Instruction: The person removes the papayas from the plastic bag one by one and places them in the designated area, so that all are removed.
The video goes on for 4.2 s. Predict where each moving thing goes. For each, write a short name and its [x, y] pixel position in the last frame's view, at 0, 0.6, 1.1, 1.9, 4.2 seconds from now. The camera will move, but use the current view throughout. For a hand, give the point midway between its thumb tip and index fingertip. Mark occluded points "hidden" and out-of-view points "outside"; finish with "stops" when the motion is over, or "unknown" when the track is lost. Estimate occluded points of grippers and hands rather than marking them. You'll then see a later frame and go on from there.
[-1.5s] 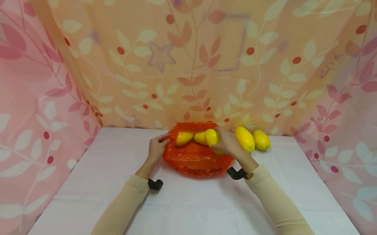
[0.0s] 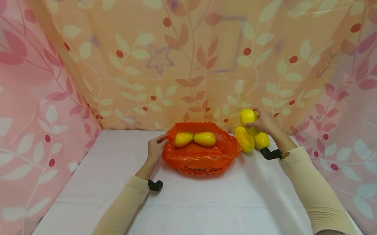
yellow papaya: [250, 121] [257, 124] [262, 125] [275, 129] [278, 144]
right hand: [249, 118] [257, 120] [263, 121] [275, 126] [280, 138]

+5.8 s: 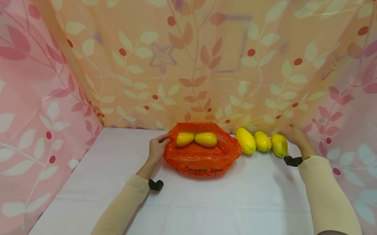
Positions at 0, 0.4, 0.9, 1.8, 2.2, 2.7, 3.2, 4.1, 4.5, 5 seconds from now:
right hand: [286, 127] [276, 118] [262, 111] [236, 115] [227, 116] [216, 121] [206, 126] [201, 136] [202, 139] [201, 143]

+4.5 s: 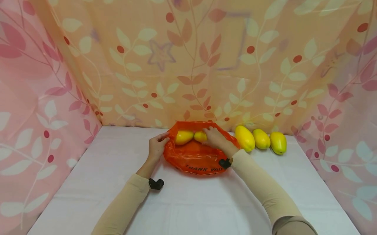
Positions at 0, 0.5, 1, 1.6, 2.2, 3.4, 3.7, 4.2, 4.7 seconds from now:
yellow papaya: [203, 137] [202, 142] [201, 143] [203, 144] [202, 140] [211, 129] [216, 128] [226, 125] [237, 127]
right hand: [201, 137] [200, 142] [201, 142] [201, 144] [200, 139] [209, 128] [214, 125] [224, 122] [236, 124]

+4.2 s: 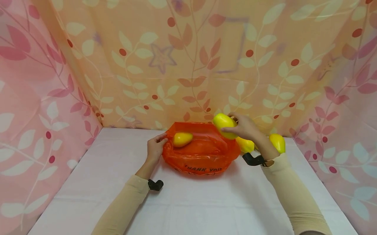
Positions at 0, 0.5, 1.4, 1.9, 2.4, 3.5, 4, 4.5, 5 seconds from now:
yellow papaya: [226, 126] [237, 128] [250, 144] [254, 153] [255, 159] [256, 165] stops
right hand: [224, 124] [235, 125] [250, 140] [254, 149] [254, 155] [254, 162] [254, 161] [257, 157] [249, 143]

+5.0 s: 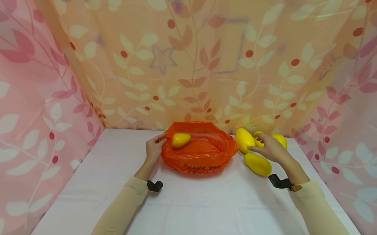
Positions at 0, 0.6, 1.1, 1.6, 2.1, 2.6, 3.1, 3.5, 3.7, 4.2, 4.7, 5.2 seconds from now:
right hand: [250, 143] [232, 129] [215, 127] [201, 126] [193, 130] [182, 136] [178, 137] [176, 140] [175, 141] [177, 143] stops

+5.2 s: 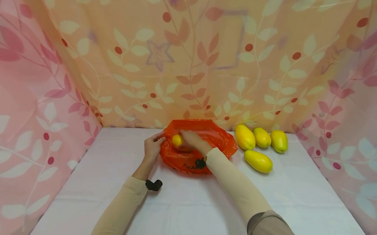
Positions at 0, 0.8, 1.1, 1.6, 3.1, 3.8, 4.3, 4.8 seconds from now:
yellow papaya: [179, 142] [182, 136] [186, 135] [193, 134] [226, 120] [249, 120] [260, 125] [270, 133]
right hand: [177, 141] [179, 135] [184, 135] [190, 134] [225, 116] [249, 115] [260, 120] [270, 128]

